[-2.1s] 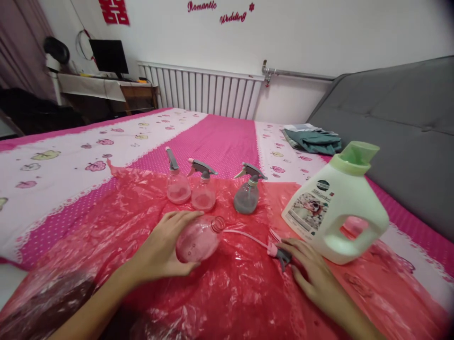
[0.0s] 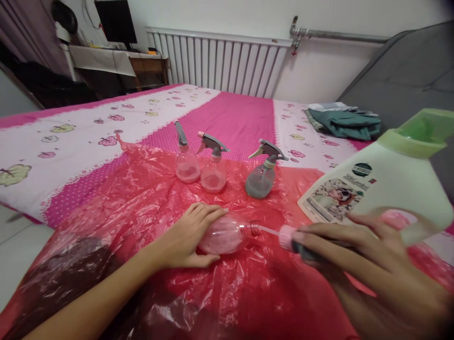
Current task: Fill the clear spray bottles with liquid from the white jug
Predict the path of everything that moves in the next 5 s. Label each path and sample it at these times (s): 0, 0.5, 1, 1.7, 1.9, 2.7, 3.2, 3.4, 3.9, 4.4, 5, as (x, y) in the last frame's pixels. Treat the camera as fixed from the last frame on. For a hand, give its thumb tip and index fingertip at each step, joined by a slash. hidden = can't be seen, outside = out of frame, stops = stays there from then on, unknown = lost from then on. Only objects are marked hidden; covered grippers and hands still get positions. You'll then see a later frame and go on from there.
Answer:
grey and pink spray head with tube: (306, 247) (283, 238) (283, 247) (274, 239) (282, 241) (283, 238) (273, 237) (279, 236) (273, 230) (287, 234) (293, 232)
right hand: (314, 250)/(293, 243) (285, 237)/(274, 230) (278, 238)/(269, 233) (276, 236)/(268, 231) (278, 237)/(269, 230) (279, 235)/(268, 224) (271, 239)/(258, 227) (270, 235)/(267, 219) (269, 242)/(260, 213) (281, 234)/(272, 212) (285, 231)/(277, 210)

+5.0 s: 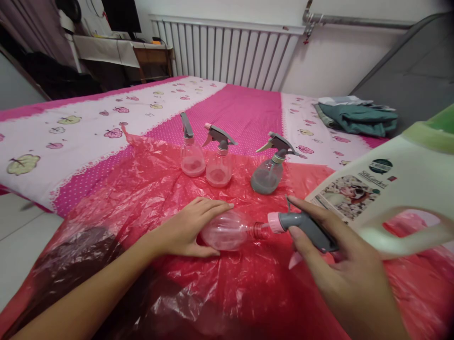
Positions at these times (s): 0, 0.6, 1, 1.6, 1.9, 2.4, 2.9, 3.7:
clear pink spray bottle body: (227, 230) (226, 230) (225, 229) (225, 228) (226, 228) (223, 224) (233, 225) (237, 233)
grey and pink spray head with tube: (304, 229) (305, 227) (299, 224) (298, 223) (299, 223) (282, 201) (261, 192) (260, 201)
left hand: (221, 254)/(236, 208) (221, 253)/(234, 206) (221, 252)/(234, 206) (221, 252)/(233, 205) (221, 253)/(231, 205) (222, 246)/(225, 198) (235, 247)/(231, 201) (219, 225)/(221, 193)
right hand: (295, 226)/(286, 205) (297, 227)/(287, 204) (292, 223)/(281, 200) (291, 226)/(281, 201) (293, 227)/(282, 201) (284, 209)/(286, 189) (254, 199)/(258, 195) (246, 209)/(240, 200)

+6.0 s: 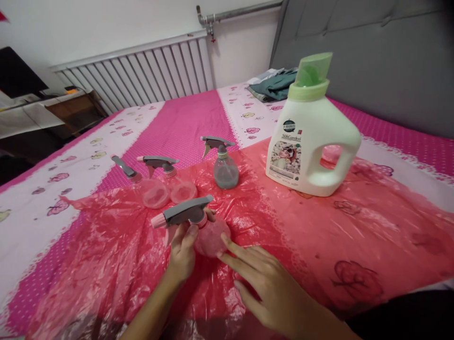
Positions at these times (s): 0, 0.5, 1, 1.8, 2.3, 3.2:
grey and pink spray head with tube: (186, 212) (192, 211) (201, 217) (191, 223) (189, 219) (186, 213)
left hand: (197, 220)/(205, 220) (195, 224)/(197, 207) (189, 222)/(204, 204) (190, 230)/(205, 212) unknown
right hand: (241, 279)/(217, 258) (241, 276)/(219, 255) (241, 278)/(219, 259) (240, 277)/(220, 266) (240, 278)/(222, 270) (238, 279)/(222, 270)

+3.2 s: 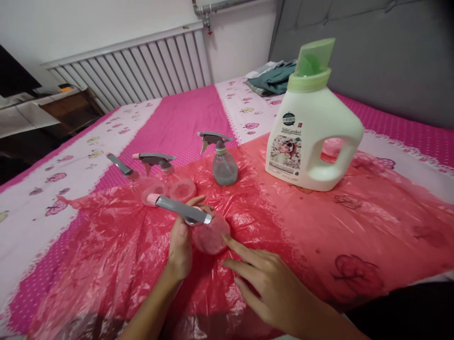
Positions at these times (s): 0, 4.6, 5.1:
grey and pink spray head with tube: (183, 211) (191, 213) (195, 209)
left hand: (187, 220)/(198, 204) (192, 230)/(214, 221) (192, 225)/(206, 217)

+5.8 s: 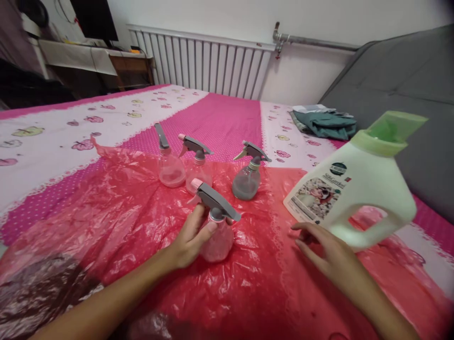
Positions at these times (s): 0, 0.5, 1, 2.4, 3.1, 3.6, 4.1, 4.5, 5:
left hand: (214, 221)/(221, 210) (215, 222)/(224, 208) (214, 220)/(224, 210) (220, 227)/(221, 211) (214, 220)/(228, 220) stops
right hand: (296, 240)/(292, 234) (280, 246)/(277, 227) (278, 246)/(278, 226) (280, 250)/(279, 229) stops

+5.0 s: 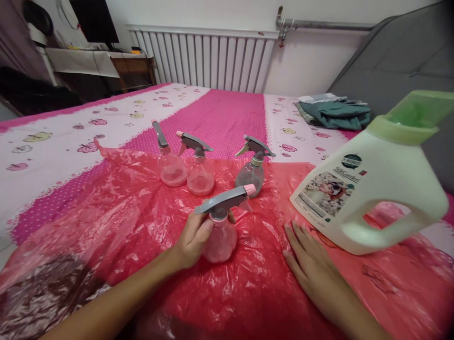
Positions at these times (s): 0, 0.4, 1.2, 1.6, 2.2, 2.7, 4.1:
left hand: (215, 217)/(231, 218) (219, 221)/(228, 215) (214, 218)/(225, 217) (219, 222)/(224, 211) (210, 218)/(228, 216) (221, 227)/(219, 211) (221, 225)/(222, 210)

